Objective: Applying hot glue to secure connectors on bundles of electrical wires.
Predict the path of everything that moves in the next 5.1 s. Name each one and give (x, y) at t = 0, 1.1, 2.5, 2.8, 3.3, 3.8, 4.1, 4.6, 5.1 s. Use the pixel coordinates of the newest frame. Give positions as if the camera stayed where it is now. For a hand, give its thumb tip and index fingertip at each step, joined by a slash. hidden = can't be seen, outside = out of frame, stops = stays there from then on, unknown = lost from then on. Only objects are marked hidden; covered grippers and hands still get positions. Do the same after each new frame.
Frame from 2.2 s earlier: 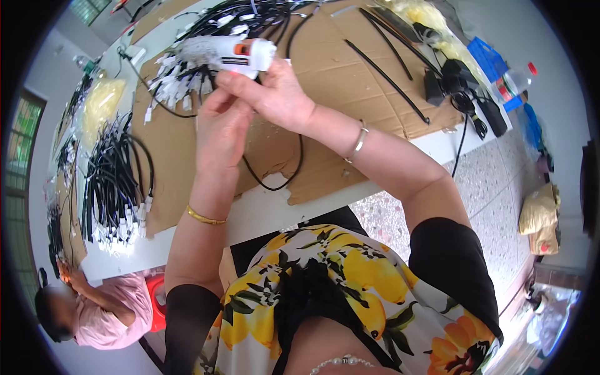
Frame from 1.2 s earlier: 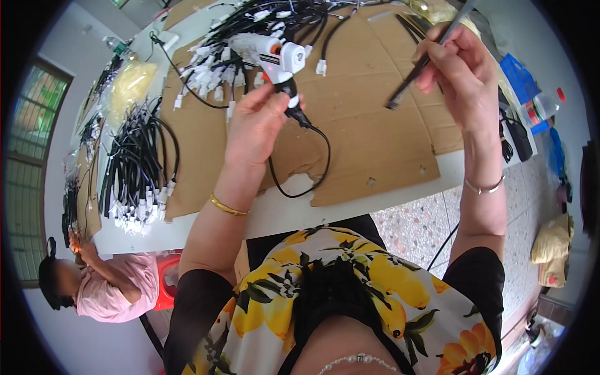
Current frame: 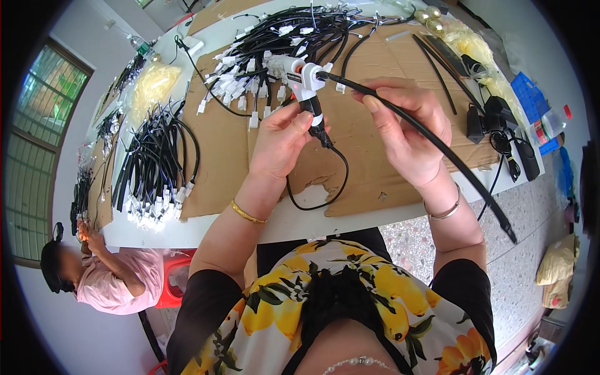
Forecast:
white hot glue gun: (300, 75) (294, 72) (295, 70) (292, 70) (277, 71) (290, 75) (293, 80) (295, 83) (298, 82)
black glue stick with lumpy tip: (433, 139) (390, 115) (397, 112) (392, 114) (431, 112) (544, 60) (540, 62) (399, 44) hidden
left hand: (309, 113)/(317, 105) (303, 106)/(310, 98) (311, 114)/(305, 92) (311, 114)/(305, 92) (290, 106)/(291, 96) (300, 111)/(302, 97) (304, 119)/(305, 102) (308, 122)/(305, 104) (311, 123)/(309, 109)
right hand: (374, 105)/(384, 94) (401, 128)/(387, 123) (409, 121)/(415, 121) (403, 126)/(408, 126) (436, 122)/(442, 119) (546, 74)/(543, 61) (542, 80)/(541, 72) (428, 56)/(422, 47) outside

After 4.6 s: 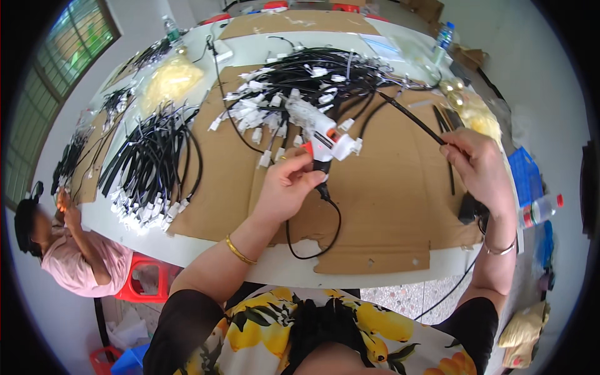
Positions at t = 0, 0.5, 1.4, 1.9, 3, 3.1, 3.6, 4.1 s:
white hot glue gun: (321, 134) (323, 134) (317, 130) (317, 128) (306, 119) (308, 119) (314, 118) (332, 130)
smooth black glue stick: (445, 141) (445, 141) (445, 141) (447, 148) (391, 173) (398, 175) (400, 197) (390, 180)
left hand: (322, 177)/(324, 158) (324, 180)/(326, 165) (316, 169)/(322, 155) (317, 170)/(320, 156) (310, 158)/(318, 150) (311, 159)/(316, 149) (316, 164)/(315, 144) (327, 174)/(326, 155)
right hand: (453, 147)/(450, 136) outside (476, 158)/(476, 155) (446, 147)/(453, 148) (418, 201)/(418, 192) (424, 203)/(425, 192) (410, 211)/(404, 204) (399, 196)/(399, 190)

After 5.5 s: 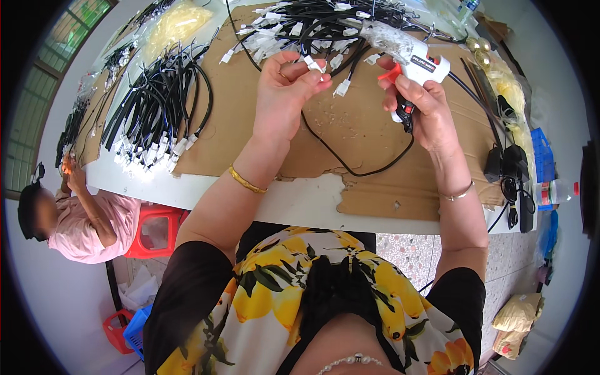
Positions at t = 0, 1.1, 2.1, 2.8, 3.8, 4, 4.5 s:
white hot glue gun: (409, 56) (386, 80) stops
smooth black glue stick: (473, 96) (485, 109) (484, 123) (486, 122) (492, 120) stops
black cable with white connector: (314, 26) (329, 31) (324, 32) (323, 32) (333, 38) stops
left hand: (315, 72)/(298, 49) (312, 83)/(293, 58) (310, 84)/(288, 59) (311, 84)/(288, 61) (309, 82)/(294, 63) stops
right hand: (401, 78)/(385, 65) (381, 109)/(374, 92) (374, 110)/(371, 97) (375, 108)/(375, 97) (377, 107)/(379, 95) stops

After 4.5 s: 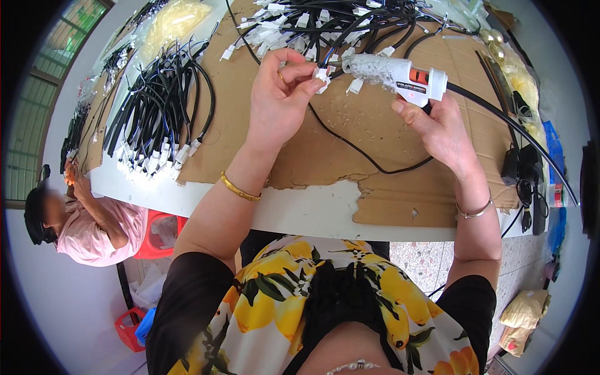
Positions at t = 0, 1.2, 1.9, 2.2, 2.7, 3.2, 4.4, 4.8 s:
black cable with white connector: (347, 29) (354, 30) (360, 34) (361, 34) (361, 35) (361, 35) (344, 28) (349, 29)
left hand: (314, 80)/(303, 60) (314, 79)/(294, 59) (312, 78)/(301, 65) (313, 77)/(300, 64) (313, 77)/(300, 65) (312, 78)/(299, 66) (314, 78)/(291, 62) (316, 79)/(299, 63)

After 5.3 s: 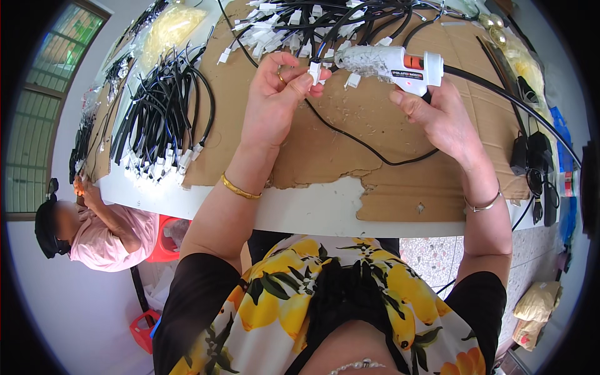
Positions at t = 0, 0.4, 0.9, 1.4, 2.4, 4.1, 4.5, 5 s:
white hot glue gun: (395, 65) (397, 64) (397, 64) (394, 66) (437, 41) (416, 42) stops
smooth black glue stick: (519, 102) (519, 102) (520, 103) (521, 102) (522, 103) (512, 86) (515, 89) (523, 98)
black cable with white connector: (339, 23) (340, 23) (343, 22) (342, 21) hidden (153, 127) (154, 120) (159, 115)
left hand: (307, 76)/(299, 65) (306, 74)/(302, 65) (307, 75)/(303, 66) (310, 77)/(297, 63) outside (198, 164)/(183, 161) (194, 167)/(180, 165) (282, 88)/(263, 81)
right hand: (395, 98)/(398, 88) (396, 97)/(400, 86) (396, 98)/(399, 91) (396, 99)/(399, 89) (425, 65)/(418, 63) (411, 65)/(413, 77) stops

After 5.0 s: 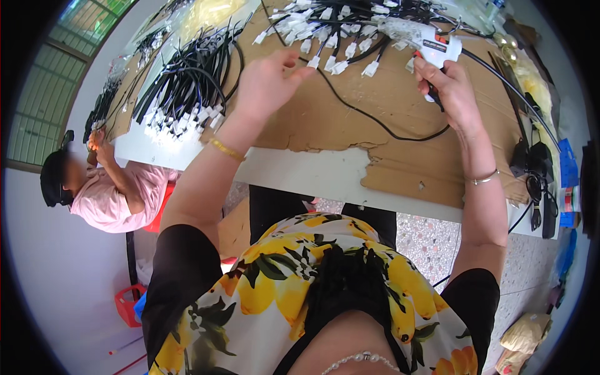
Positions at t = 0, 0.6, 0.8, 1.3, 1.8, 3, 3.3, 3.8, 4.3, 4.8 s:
white hot glue gun: (427, 42) (427, 41) (440, 42) (450, 39) (426, 49) (407, 63) stops
smooth black glue stick: (516, 92) (514, 91) (516, 96) (508, 92) (508, 82) (511, 93) (509, 95) (509, 98) (514, 96) (518, 101)
black cable with white connector: hidden (311, 8) (318, 2) outside (347, 5) (348, 15) stops
left hand: (308, 69)/(292, 61) (297, 23)/(305, 25) outside outside (339, 61)/(345, 49) (335, 67)/(332, 57) stops
right hand: (418, 60)/(418, 71) (419, 62)/(418, 71) (429, 59)/(423, 63) (442, 55)/(433, 56) (419, 70)/(415, 77) (408, 89)/(407, 82) (403, 88)/(405, 82) stops

